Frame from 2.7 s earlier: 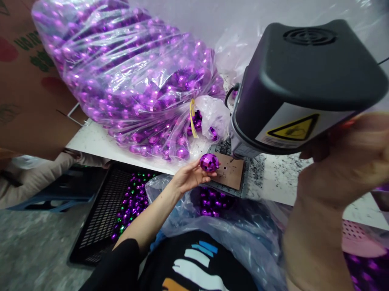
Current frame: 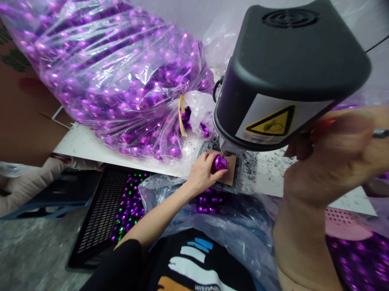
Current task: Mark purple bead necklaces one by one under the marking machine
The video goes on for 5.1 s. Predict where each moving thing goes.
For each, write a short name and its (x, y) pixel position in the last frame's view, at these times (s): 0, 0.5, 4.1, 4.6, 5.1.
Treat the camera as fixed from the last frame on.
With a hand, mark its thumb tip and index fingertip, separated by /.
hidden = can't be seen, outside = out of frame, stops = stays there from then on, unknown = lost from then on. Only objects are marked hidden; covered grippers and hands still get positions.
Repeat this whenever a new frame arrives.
purple faceted ball: hidden hidden (179, 154) (188, 148) (203, 164)
machine lever with red grip: (334, 126) (316, 167) hidden hidden (362, 125)
left hand: (227, 170)/(222, 156) (227, 168)/(221, 155) (178, 153)/(178, 156) (192, 155)/(188, 142) (196, 158)/(207, 157)
right hand: (362, 111)/(305, 130) (296, 154)/(284, 148) unknown

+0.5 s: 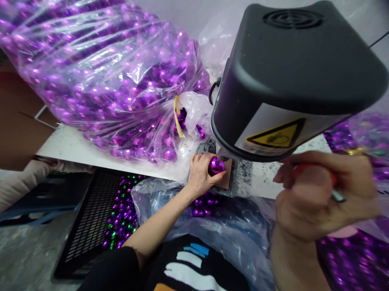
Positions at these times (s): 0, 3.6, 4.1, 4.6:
purple faceted ball: hidden (174, 156) (183, 151) (198, 167)
machine lever with red grip: (316, 176) hidden hidden (366, 135)
left hand: (222, 171)/(217, 158) (172, 156)/(172, 159) (188, 158)/(183, 144) (192, 162)/(202, 160)

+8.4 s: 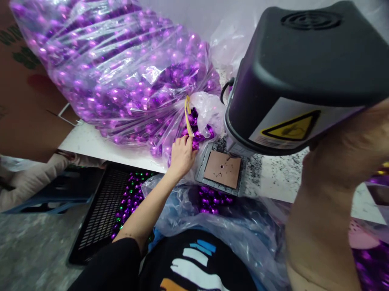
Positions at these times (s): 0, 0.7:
purple faceted ball: (193, 145) (208, 164)
left hand: (197, 149)/(196, 139) (203, 158)/(213, 160)

